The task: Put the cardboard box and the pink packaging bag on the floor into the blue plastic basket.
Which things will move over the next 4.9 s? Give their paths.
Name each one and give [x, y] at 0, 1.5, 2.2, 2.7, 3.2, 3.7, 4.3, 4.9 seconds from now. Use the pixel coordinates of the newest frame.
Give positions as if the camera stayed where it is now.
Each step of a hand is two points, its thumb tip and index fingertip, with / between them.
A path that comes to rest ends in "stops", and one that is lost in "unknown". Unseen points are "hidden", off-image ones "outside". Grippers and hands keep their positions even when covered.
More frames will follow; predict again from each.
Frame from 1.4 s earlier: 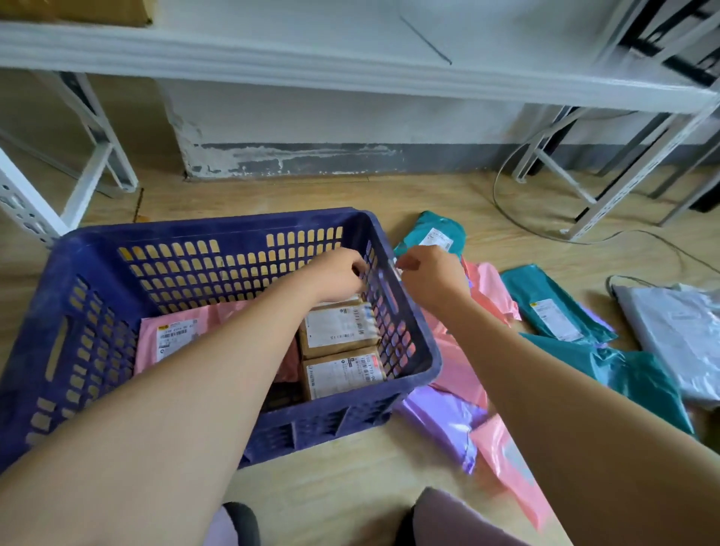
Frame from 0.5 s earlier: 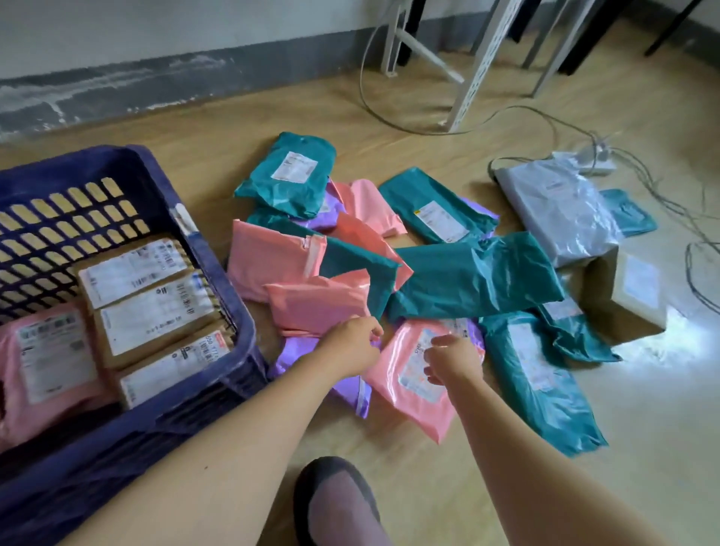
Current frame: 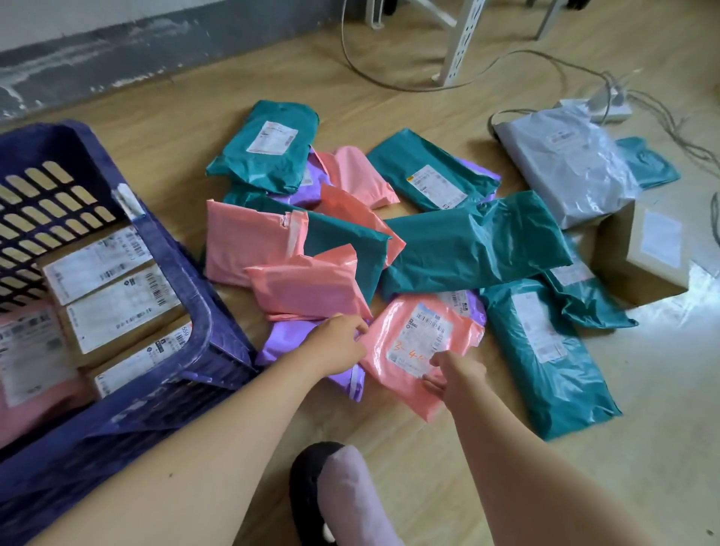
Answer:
pink mailer bag with orange handwriting: [419, 349] outside outside outside outside outside stops
left hand: [361, 347]/[368, 332] outside outside outside outside outside outside/[0, 238] [218, 201]/[230, 184]
right hand: [434, 367]/[442, 356] outside outside outside outside outside [39, 232]/[20, 230] [296, 215]/[277, 205]

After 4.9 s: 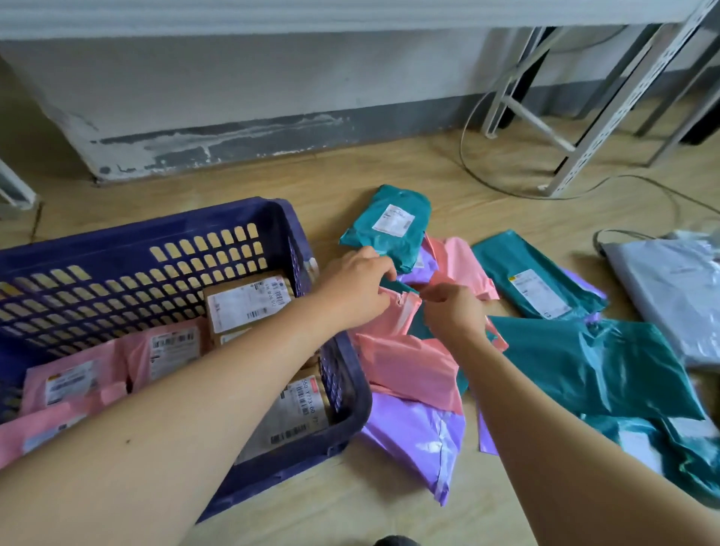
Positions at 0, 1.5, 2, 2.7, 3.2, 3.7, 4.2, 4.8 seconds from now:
pink mailer bag with white label: [388, 315] [396, 266] [342, 282] [147, 292] [111, 343] [59, 303] [112, 390] [169, 448]
left hand: [384, 287]/[393, 273] [362, 224]/[358, 206] [246, 236]/[233, 219] [64, 207]/[142, 267] [48, 300]/[58, 313] outside [36, 396]/[34, 347] [113, 452]/[113, 433]
right hand: [436, 307]/[416, 293] [446, 235]/[444, 245] [411, 215]/[380, 192] [184, 180]/[124, 167] [147, 249]/[164, 225] [53, 324]/[111, 329] [105, 327]/[131, 338] [156, 394]/[166, 378]

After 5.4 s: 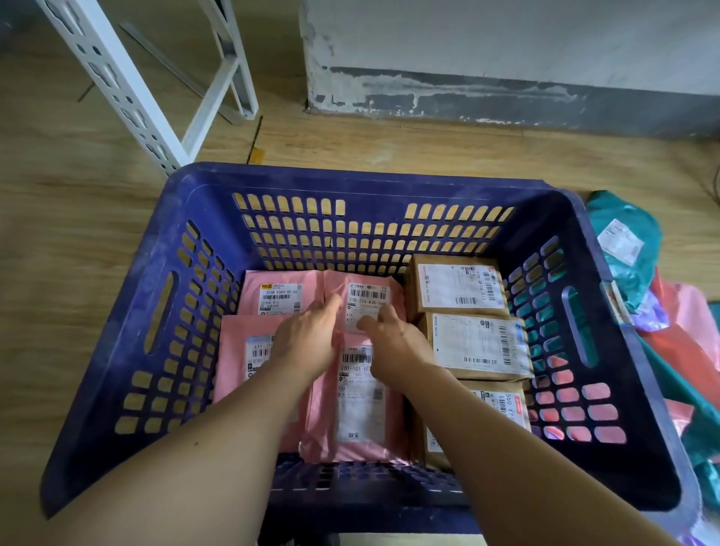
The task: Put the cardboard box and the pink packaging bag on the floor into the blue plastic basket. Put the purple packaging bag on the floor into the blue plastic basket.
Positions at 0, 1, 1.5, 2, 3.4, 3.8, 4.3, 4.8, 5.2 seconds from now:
purple mailer bag: [570, 489] [570, 489] [570, 489] [570, 489] [570, 489] [580, 501] [565, 473] [638, 475] [684, 482]
left hand: [326, 328]/[336, 299] [335, 336]/[346, 312] [398, 295]/[410, 289] [554, 274]/[562, 267] [602, 522]/[622, 472] [587, 507]/[610, 468] [573, 502]/[595, 467] [664, 501]/[666, 473] outside
right hand: [384, 352]/[360, 325] [381, 340]/[368, 316] [459, 302]/[433, 286] [639, 301]/[599, 276] [650, 532]/[645, 512] [653, 543]/[650, 536] [652, 521]/[650, 535] [716, 501]/outside outside

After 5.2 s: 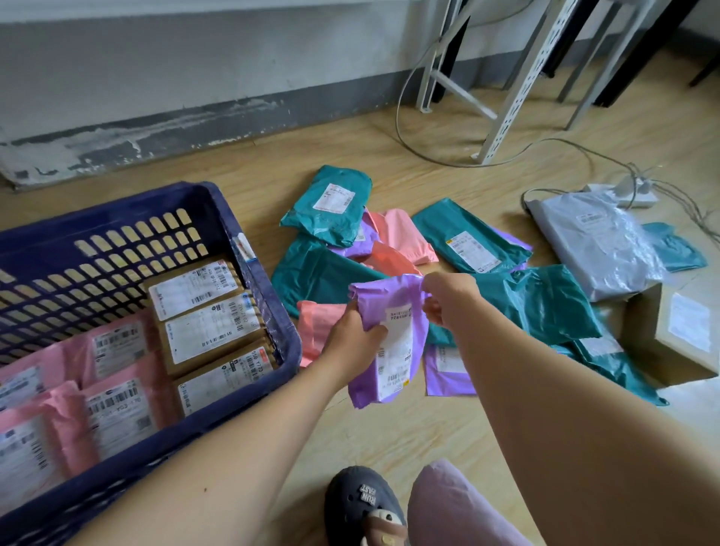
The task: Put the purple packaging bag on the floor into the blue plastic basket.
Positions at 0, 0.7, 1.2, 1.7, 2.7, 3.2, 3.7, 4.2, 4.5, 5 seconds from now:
purple mailer bag: [388, 340] [325, 267] [207, 239] [107, 291] [4, 350] [15, 386] [31, 387] [43, 400] [41, 400] [32, 396]
left hand: [380, 325]/[374, 309] [294, 246]/[316, 232] [84, 213]/[78, 226] outside outside outside outside [20, 448]/[2, 377] outside [8, 433]/outside
right hand: [426, 290]/[423, 291] [397, 234]/[423, 165] [243, 209]/[239, 212] [187, 268]/[181, 266] [33, 324]/[42, 322] [25, 390]/[27, 391] [9, 429]/[29, 401] [22, 448]/[30, 380] [1, 443]/[34, 370] [27, 375]/[30, 350]

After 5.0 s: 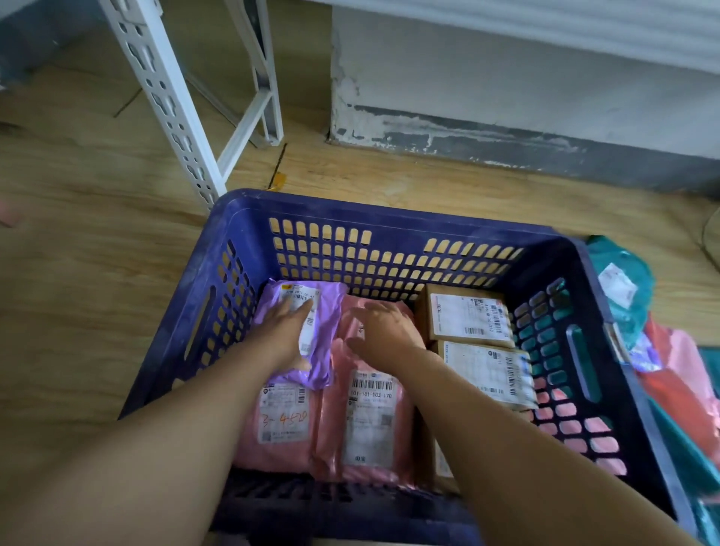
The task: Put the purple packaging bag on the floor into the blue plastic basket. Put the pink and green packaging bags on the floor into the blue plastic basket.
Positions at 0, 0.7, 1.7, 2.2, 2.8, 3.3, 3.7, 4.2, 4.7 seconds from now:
small pink mailer bag with white label: [670, 519] [670, 519] [670, 519] [629, 474] [692, 479] outside outside [703, 386] [523, 338]
left hand: [306, 364]/[307, 294] [456, 321]/[497, 279] [705, 419]/[702, 393] [662, 423]/[658, 404] [703, 396]/[699, 387] outside/[712, 364] outside/[692, 329] [616, 319]/[583, 337] [461, 277]/[445, 290]
right hand: [347, 332]/[347, 306] [503, 357]/[495, 314] outside/[706, 447] [646, 470]/[646, 465] [688, 468]/[708, 472] outside outside [681, 367]/[709, 386] [553, 321]/[571, 322]

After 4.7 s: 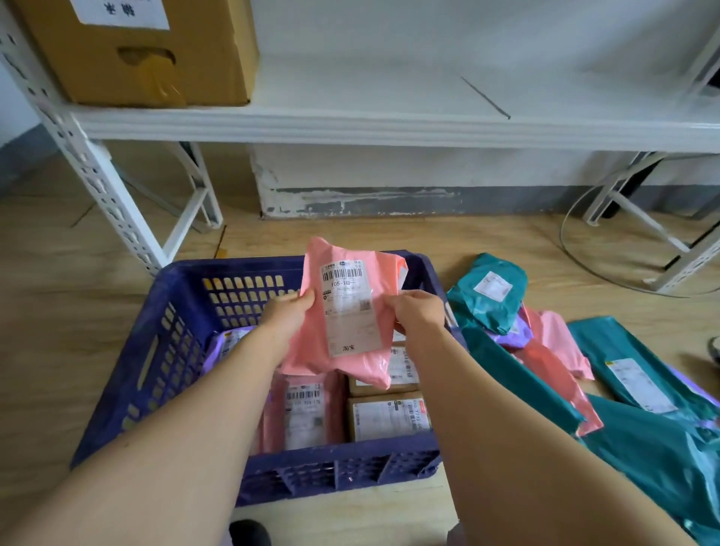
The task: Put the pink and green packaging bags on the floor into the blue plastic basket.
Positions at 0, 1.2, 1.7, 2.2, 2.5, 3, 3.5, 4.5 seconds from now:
small pink mailer bag with white label: [347, 312] [300, 357] [302, 353] [306, 356] [305, 359] [307, 359] [308, 357] [297, 343]
left hand: [316, 287]/[317, 300] [263, 348]/[266, 326] [269, 350]/[283, 336] [308, 375]/[296, 334] [304, 395]/[296, 338] [301, 395]/[300, 339] [293, 389]/[292, 338] [436, 307]/[446, 292]
right hand: [383, 304]/[388, 301] [321, 355]/[319, 325] [302, 379]/[298, 334] [300, 376]/[300, 344] [302, 390]/[305, 354] [309, 385]/[309, 353] [333, 350]/[325, 334] [489, 331]/[472, 317]

